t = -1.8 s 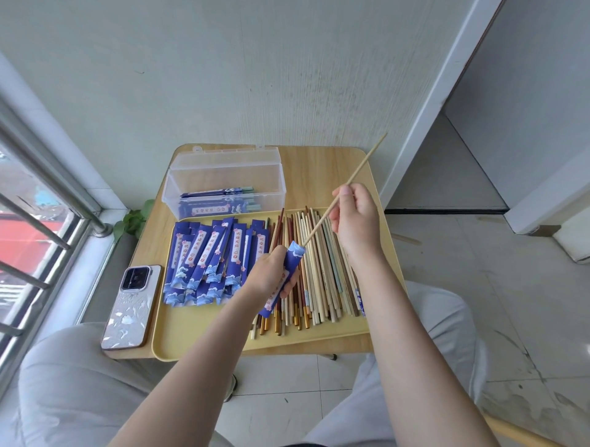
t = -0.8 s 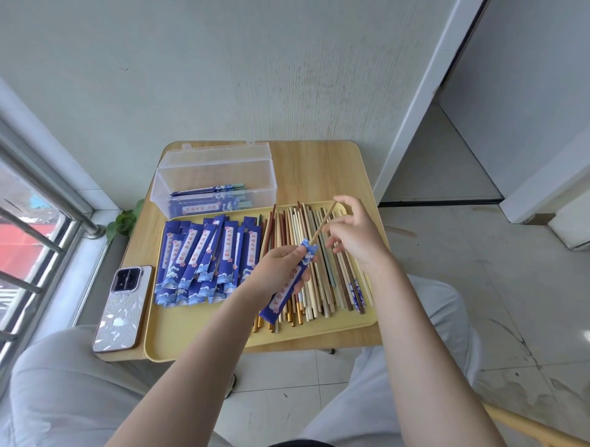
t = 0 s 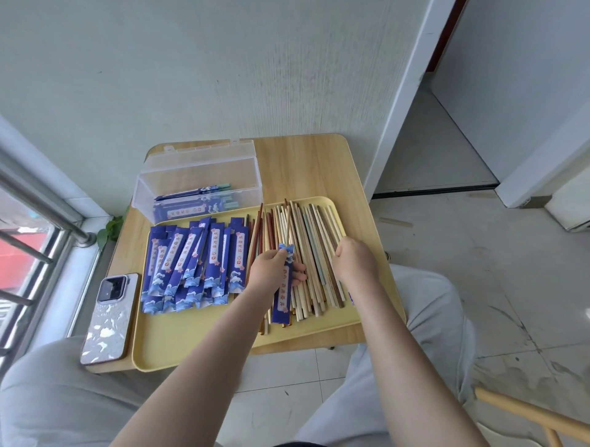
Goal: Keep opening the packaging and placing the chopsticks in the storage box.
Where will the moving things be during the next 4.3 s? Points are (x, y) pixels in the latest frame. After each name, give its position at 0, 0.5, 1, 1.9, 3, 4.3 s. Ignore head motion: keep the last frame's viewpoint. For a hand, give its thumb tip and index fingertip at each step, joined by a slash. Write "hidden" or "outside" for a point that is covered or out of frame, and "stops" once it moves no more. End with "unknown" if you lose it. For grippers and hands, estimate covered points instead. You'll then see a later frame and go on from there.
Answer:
blue paper chopstick sleeve: (283, 286) (282, 285) (279, 283) (281, 288) (263, 287) (240, 300)
plain bamboo chopstick: (288, 230) (287, 229) (286, 223) (286, 230) (271, 226) (255, 230)
plain bamboo chopstick: hidden hidden hidden hidden (306, 241) (290, 188)
left hand: (285, 251)/(295, 259) (285, 250)/(294, 258) (282, 251)/(291, 256) (284, 255)/(293, 262) (265, 252)/(272, 253) (264, 263)/(257, 268)
right hand: (347, 256)/(342, 254) (340, 261)/(346, 263) (336, 251)/(332, 248) (333, 259)/(329, 257) (309, 252)/(311, 254) (297, 158)/(284, 191)

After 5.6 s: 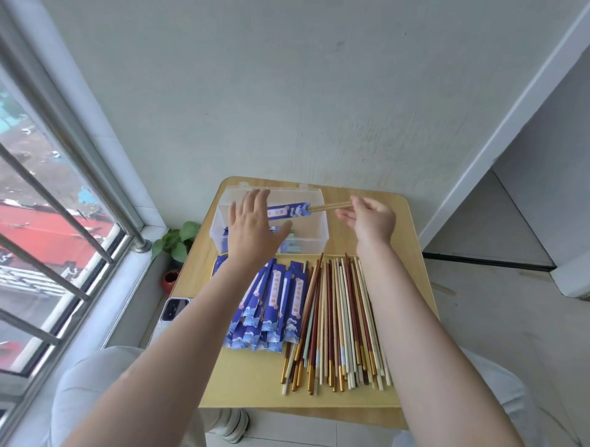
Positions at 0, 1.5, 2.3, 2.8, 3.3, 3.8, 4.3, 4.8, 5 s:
blue paper chopstick sleeve: hidden (274, 288) (302, 287) (312, 282) (334, 298) (305, 328) stops
left hand: (287, 220)/(265, 191) (262, 287)/(260, 292) (309, 271)/(306, 288) (307, 271)/(314, 278) (336, 306)/(330, 293) (317, 308)/(310, 319) stops
right hand: (355, 202)/(354, 200) (269, 307)/(287, 308) (303, 289)/(307, 297) (341, 292)/(338, 289) (345, 283)/(338, 292) (341, 327)/(347, 308) (344, 324)/(359, 295) (348, 319)/(353, 317) (340, 322)/(348, 324)

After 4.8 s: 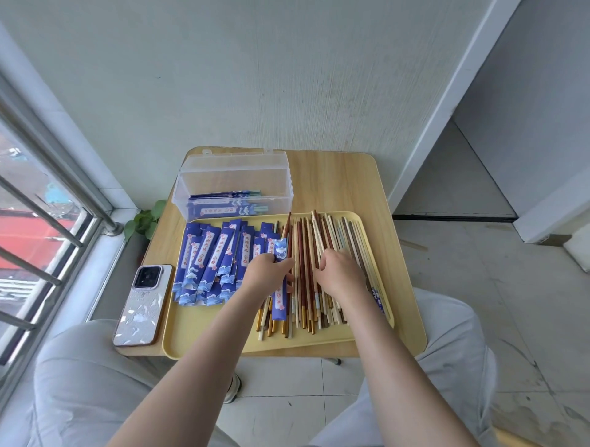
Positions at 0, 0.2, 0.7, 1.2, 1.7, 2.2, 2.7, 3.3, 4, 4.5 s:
blue paper chopstick sleeve: (279, 280) (280, 280) (267, 272) (260, 282) (260, 282) (256, 297) (256, 300) (256, 300) (277, 290) (267, 288)
wooden chopstick with white-blue band: hidden (315, 267) (311, 233) (324, 197) (280, 223) (271, 232) (273, 236) (271, 237) (286, 225) (279, 224)
left hand: (291, 259)/(285, 270) (290, 259)/(285, 269) (283, 255)/(279, 246) (285, 266)/(273, 272) (284, 258)/(272, 268) (271, 263)/(266, 267) (271, 267)/(266, 269) (269, 270)/(267, 270) (297, 258)/(292, 265) (290, 261)/(284, 261)
right hand: (318, 268)/(323, 266) (311, 271)/(319, 273) (314, 238)/(302, 230) (331, 181)/(318, 194) (277, 228)/(285, 222) (286, 274)/(291, 275) (291, 285)/(298, 266) (296, 278)/(306, 256) (300, 264)/(302, 253) (310, 264)/(314, 259)

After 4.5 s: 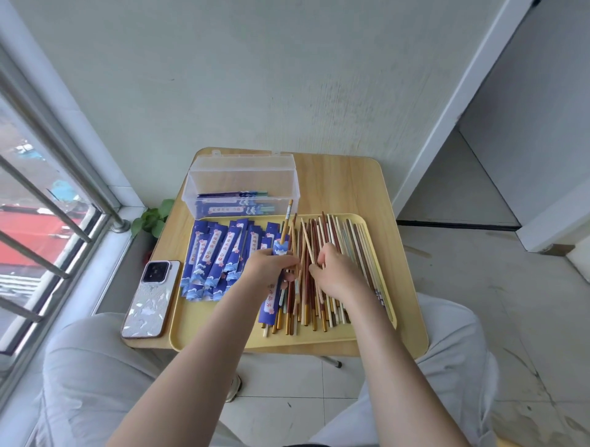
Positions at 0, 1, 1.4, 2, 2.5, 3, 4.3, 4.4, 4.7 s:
blue paper chopstick sleeve: (273, 286) (267, 256) (270, 255) (269, 248) (227, 224) (228, 193) stops
wooden chopstick with white-blue band: (286, 224) (284, 221) (285, 225) (291, 223) (277, 201) (268, 184) (271, 194) stops
wooden chopstick with white-blue band: hidden (320, 186) (309, 186) (294, 213) (277, 198) (269, 182) (271, 192) stops
cream chopstick: (312, 256) (296, 253) stops
blue paper chopstick sleeve: hidden hidden hidden hidden hidden hidden (255, 247) (255, 249) (259, 260)
left hand: (296, 260)/(290, 261) (275, 258)/(265, 261) (280, 259)/(271, 260) (278, 255)/(269, 257) (251, 212)/(245, 217) (242, 210)/(223, 187) (242, 248)/(238, 247) (240, 250)/(238, 249) (240, 250)/(237, 252)
right hand: (315, 263)/(319, 259) (312, 190)/(303, 198) (294, 199)/(296, 204) (309, 185)/(313, 166) (300, 184)/(286, 182) (291, 175)/(284, 175) (248, 257)/(266, 257) (244, 257)/(264, 254) (256, 252)/(263, 260)

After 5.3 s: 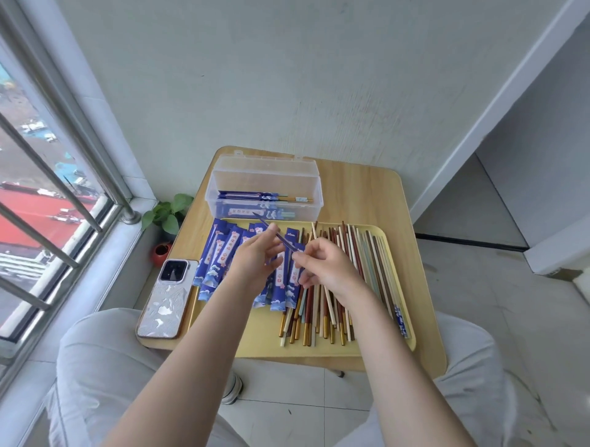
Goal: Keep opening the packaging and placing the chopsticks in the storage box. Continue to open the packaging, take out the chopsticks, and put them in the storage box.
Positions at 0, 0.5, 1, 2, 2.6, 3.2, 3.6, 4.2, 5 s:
blue paper chopstick sleeve: (279, 236) (300, 241) (301, 255) (273, 286) (283, 297) (283, 297) (274, 303) stops
mint green chopstick: hidden hidden hidden (313, 257) (331, 220) (335, 225) (292, 255) (288, 256) (287, 254)
left hand: (276, 226)/(284, 235) (284, 241)/(287, 246) (308, 261)/(295, 269) (293, 262)/(277, 258) (302, 278)/(295, 266) (312, 279)/(296, 283) (300, 273)/(292, 284) (295, 278)/(285, 284) (296, 277)/(286, 284)
right hand: (294, 255)/(302, 258) (319, 251)/(320, 243) (316, 250)/(320, 239) (305, 283)/(313, 280) (330, 229)/(323, 226) (340, 211)/(327, 227) (315, 273)/(312, 277) (303, 291)/(312, 276) (301, 283)/(312, 274)

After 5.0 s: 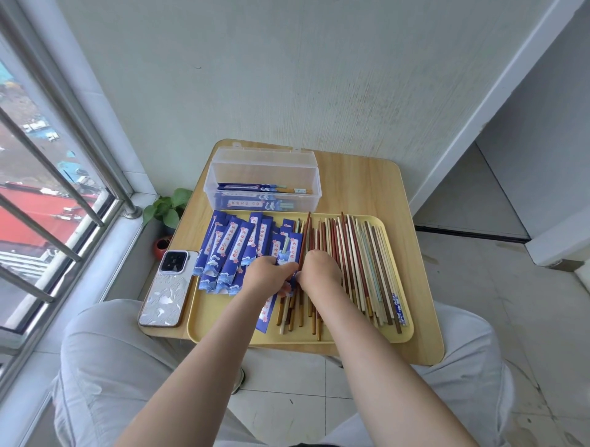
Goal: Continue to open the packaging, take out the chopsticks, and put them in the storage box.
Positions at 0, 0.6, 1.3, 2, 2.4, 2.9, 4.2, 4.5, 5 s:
blue paper chopstick sleeve: (271, 295) (274, 291) (278, 273) (279, 206) (269, 177) (247, 188) stops
mint green chopstick: (286, 244) (285, 242) (295, 228) (295, 200) (301, 172) (281, 190) stops
mint green chopstick: hidden (303, 235) (316, 197) (296, 197) (301, 170) (281, 189) stops
blue paper chopstick sleeve: hidden hidden hidden hidden hidden hidden (274, 237) (266, 249) (266, 258)
left hand: (295, 267)/(285, 273) (292, 262)/(289, 263) (304, 246)/(296, 253) (298, 205)/(283, 209) (262, 198)/(251, 185) (259, 206)/(256, 201) (289, 241)/(270, 254) (281, 253)/(272, 254) (280, 259)/(272, 260)
right hand: (300, 273)/(311, 264) (319, 232)/(309, 229) (316, 193)/(307, 206) (305, 190)/(301, 189) (311, 169)/(310, 170) (300, 191)/(294, 192) (309, 245)/(301, 252) (295, 269)/(304, 252) (293, 265)/(304, 264)

